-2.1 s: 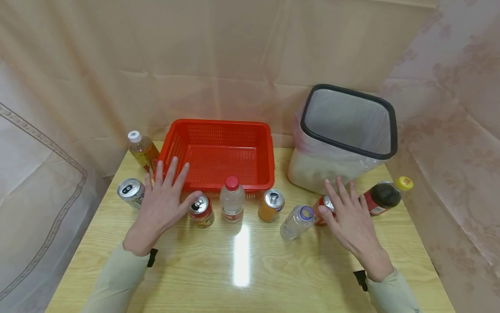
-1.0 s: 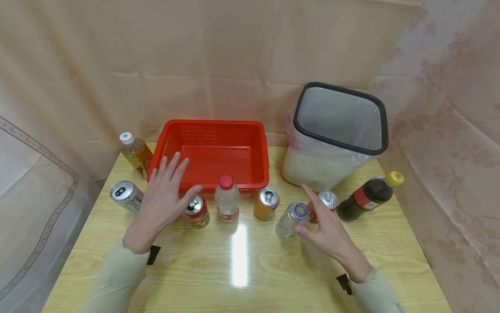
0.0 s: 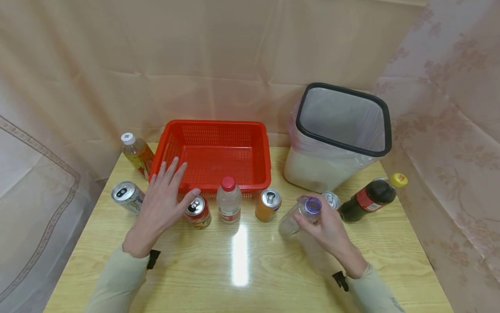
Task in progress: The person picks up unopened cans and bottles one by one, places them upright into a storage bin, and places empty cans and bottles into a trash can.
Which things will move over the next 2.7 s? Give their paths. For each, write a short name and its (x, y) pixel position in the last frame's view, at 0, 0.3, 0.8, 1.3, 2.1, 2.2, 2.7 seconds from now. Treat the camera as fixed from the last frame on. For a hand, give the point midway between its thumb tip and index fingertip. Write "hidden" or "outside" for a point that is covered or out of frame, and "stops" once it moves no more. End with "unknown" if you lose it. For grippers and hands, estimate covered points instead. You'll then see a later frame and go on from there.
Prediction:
clear plastic bottle with purple cap: (300, 217) (324, 203) (383, 167) (383, 107) (343, 123) hidden hidden
right hand: (300, 207) (322, 191) (394, 155) (395, 86) (343, 112) (345, 109) (371, 115)

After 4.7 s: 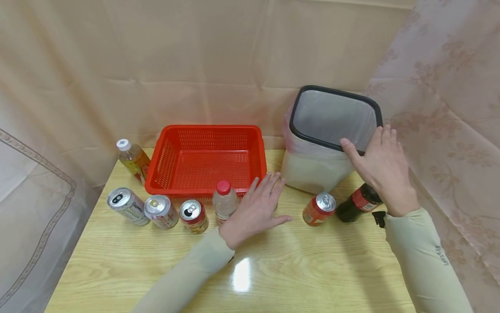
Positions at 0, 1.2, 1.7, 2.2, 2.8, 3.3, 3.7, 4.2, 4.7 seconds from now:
orange soda can: hidden hidden (273, 213) (271, 214) (272, 212) (275, 211) (282, 206) (295, 175) (315, 129)
left hand: (289, 198) (284, 212) (281, 209) (275, 211) (278, 208) (282, 210) (292, 203) (307, 170) (323, 123)

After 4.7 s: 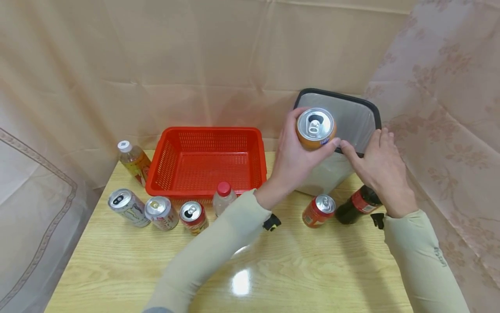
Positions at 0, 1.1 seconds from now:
orange soda can: (315, 130) (334, 109)
left hand: (322, 125) (337, 107)

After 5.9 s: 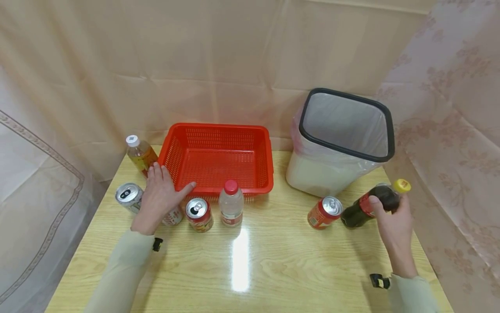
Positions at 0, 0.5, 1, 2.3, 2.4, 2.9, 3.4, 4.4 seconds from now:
cola bottle with yellow cap: (374, 203) (374, 203) (379, 205) (393, 201) (382, 197) (321, 168) (274, 139) (247, 131)
right hand: (381, 192) (380, 194) (385, 193) (394, 182) (382, 179) (323, 152) (274, 124) (243, 115)

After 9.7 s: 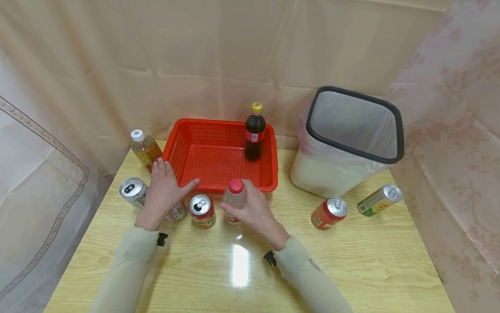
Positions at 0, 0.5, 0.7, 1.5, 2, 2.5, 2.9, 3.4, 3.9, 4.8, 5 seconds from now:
water bottle with red cap: (235, 202) (235, 205) (237, 205) (247, 199) (253, 193) (261, 179) (265, 164) (261, 147) (257, 146) (252, 152) (251, 153)
right hand: (229, 195) (230, 197) (231, 197) (241, 191) (247, 185) (255, 170) (260, 152) (258, 137) (253, 134) (249, 137) (248, 139)

